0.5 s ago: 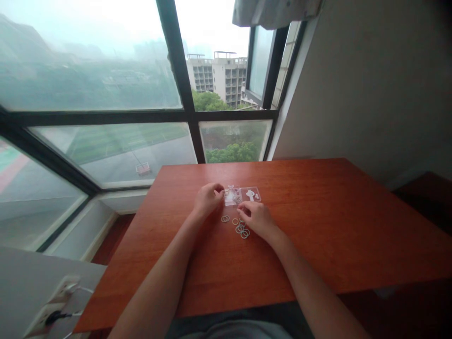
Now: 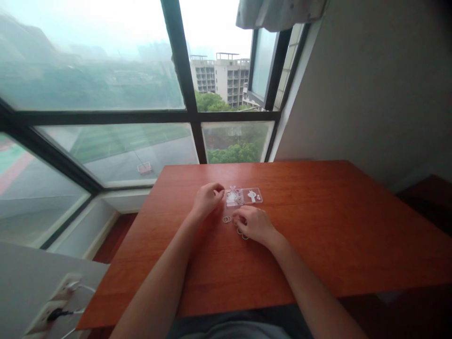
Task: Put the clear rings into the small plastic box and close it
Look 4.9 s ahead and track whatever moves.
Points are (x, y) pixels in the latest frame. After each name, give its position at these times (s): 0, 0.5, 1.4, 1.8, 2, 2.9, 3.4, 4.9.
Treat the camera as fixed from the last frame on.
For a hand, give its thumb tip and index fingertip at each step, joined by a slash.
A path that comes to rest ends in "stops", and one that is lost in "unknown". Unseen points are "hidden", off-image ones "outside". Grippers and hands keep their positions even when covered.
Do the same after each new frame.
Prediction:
small pale ring: (237, 221) (237, 220) (241, 205) hidden hidden hidden hidden hidden
small pale ring: (226, 219) (226, 219) (226, 219) (226, 219) (226, 220) (240, 202) (242, 202) hidden
left hand: (223, 192)/(224, 192) (225, 193)/(227, 193) (228, 191)/(228, 191) (221, 188)/(222, 188) (221, 189)/(222, 188) (230, 195)/(233, 195) (241, 204)/(243, 205) (224, 190)/(224, 191)
right hand: (237, 220)/(234, 220) (239, 217)/(240, 218) (244, 208)/(243, 209) (233, 222)/(226, 218) (231, 224)/(227, 222) (244, 204)/(242, 206) (246, 202)/(244, 205) (248, 218)/(245, 218)

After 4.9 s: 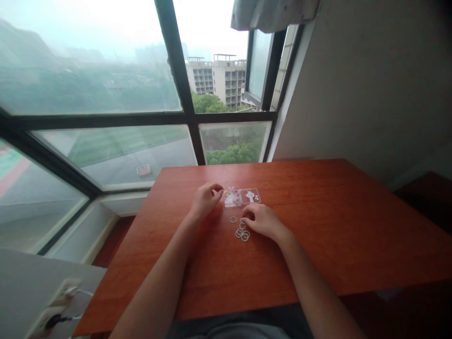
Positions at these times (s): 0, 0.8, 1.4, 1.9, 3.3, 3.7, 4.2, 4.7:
small pale ring: (243, 220) (242, 204) hidden hidden hidden hidden hidden hidden
small pale ring: (244, 237) (244, 237) (244, 237) (244, 237) (234, 197) hidden hidden hidden
small pale ring: (246, 234) (246, 234) (246, 234) (246, 234) (244, 223) stops
left hand: (222, 192)/(223, 192) (242, 206)/(241, 206) (226, 197)/(228, 198) (224, 195)/(225, 195) (232, 200)/(234, 201) (225, 196)/(226, 196) stops
right hand: (246, 219)/(244, 219) (244, 206)/(246, 207) (244, 218)/(242, 218) (246, 238)/(244, 234) (247, 207)/(247, 208) (243, 217)/(242, 217) (240, 229)/(234, 224) (240, 228)/(236, 228)

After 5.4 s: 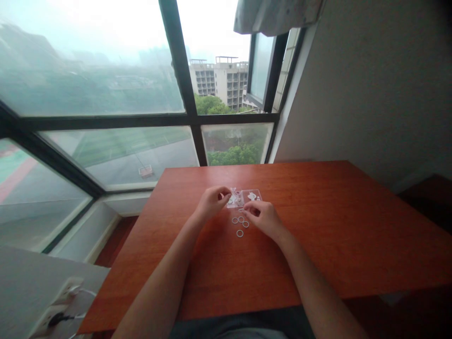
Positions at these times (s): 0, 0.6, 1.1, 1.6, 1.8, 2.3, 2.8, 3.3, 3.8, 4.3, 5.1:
small pale ring: (241, 219) (241, 219) (241, 219) (240, 219) (241, 221) (242, 207) (242, 205) hidden hidden hidden hidden
small pale ring: (246, 224) (246, 224) (246, 224) (246, 224) (246, 224) (246, 224) (246, 224) (246, 224) (247, 225) (246, 220) (246, 207)
left hand: (230, 196)/(231, 196) (236, 202)/(238, 203) (226, 195)/(228, 194) (226, 195)/(228, 194) (226, 195)/(228, 195) (240, 204)/(241, 203) (240, 208)/(243, 208) (226, 195)/(227, 196) (226, 195)/(228, 195) (227, 196)/(229, 196) (242, 210)/(244, 211)
right hand: (244, 213)/(243, 213) (247, 207)/(246, 207) (247, 210)/(246, 210) (244, 218)/(241, 217) (244, 220)/(243, 219) (247, 207)/(246, 208) (247, 208)/(246, 208) (247, 208)/(246, 209) (248, 224)/(247, 224) (247, 219)/(247, 219) (248, 208)/(247, 209)

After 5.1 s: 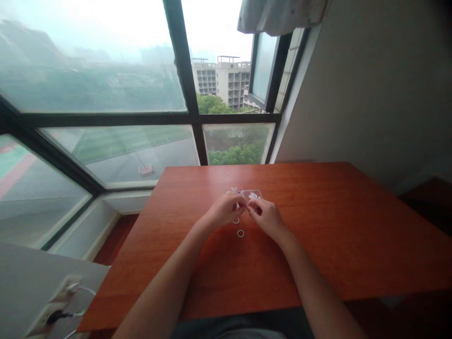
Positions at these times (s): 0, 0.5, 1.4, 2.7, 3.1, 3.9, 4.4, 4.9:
small pale ring: (236, 220) (236, 220) (241, 217) (242, 219) (243, 221) (245, 207) hidden hidden
left hand: (242, 210)/(245, 211) (229, 198)/(231, 198) (226, 196)/(229, 196) (228, 198)/(230, 198) (229, 198)/(231, 199) (242, 209)/(244, 212) (226, 190)/(225, 192) (226, 195)/(228, 195)
right hand: (249, 209)/(248, 209) (247, 212)/(246, 212) (243, 222)/(245, 224) (243, 219)/(243, 219) (245, 220)/(245, 220) (249, 208)/(247, 208) (244, 215)/(242, 215) (242, 232)/(242, 231)

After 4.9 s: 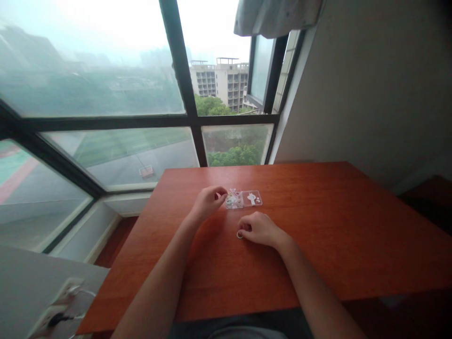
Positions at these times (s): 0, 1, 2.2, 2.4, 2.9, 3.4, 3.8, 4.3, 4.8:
clear lid with white cartoon print: (252, 199) (252, 199) (251, 198) (252, 200) (250, 201) (253, 200) (254, 208) (253, 209) (255, 200)
small pale ring: (239, 234) (245, 206) hidden hidden hidden hidden hidden hidden hidden
left hand: (225, 196)/(227, 196) (242, 207)/(243, 209) (233, 209)/(230, 189) (232, 212)/(232, 191) (233, 213)/(234, 192) (233, 212)/(233, 191) (233, 213)/(233, 192) stops
right hand: (241, 233)/(241, 232) (248, 207)/(248, 207) (246, 211)/(248, 196) (248, 209)/(250, 200) (249, 208)/(252, 197) (252, 203)/(258, 193) (252, 203)/(260, 193) (248, 214)/(248, 202) (253, 201)/(254, 192)

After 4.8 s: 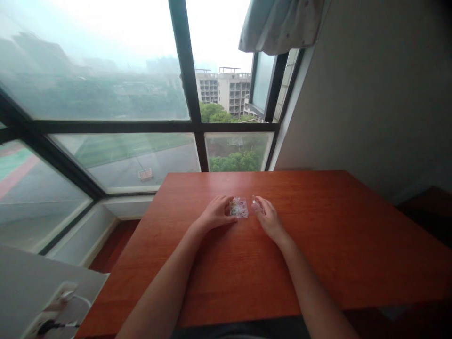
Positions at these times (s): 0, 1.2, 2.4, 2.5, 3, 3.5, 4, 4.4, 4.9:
small clear plastic box: (239, 209) (247, 215) (247, 214) (247, 214) (247, 214) (245, 210) (274, 198) stops
clear lid with white cartoon print: (256, 205) (248, 212) (247, 211) (248, 211) (247, 211) (245, 207) (273, 195) stops
left hand: (236, 220)/(235, 199) (245, 223)/(246, 204) (248, 226)/(246, 205) (248, 223)/(246, 204) (249, 224)/(246, 207) (244, 210)/(241, 199) (242, 212)/(241, 199) (241, 212)/(241, 201) (240, 211)/(241, 204)
right hand: (254, 206)/(254, 198) (245, 219)/(246, 203) (251, 212)/(251, 201) (251, 212)/(251, 201) (251, 213)/(249, 201) (244, 219)/(249, 206) (273, 203)/(278, 198) (271, 206)/(277, 199) (269, 205)/(276, 195)

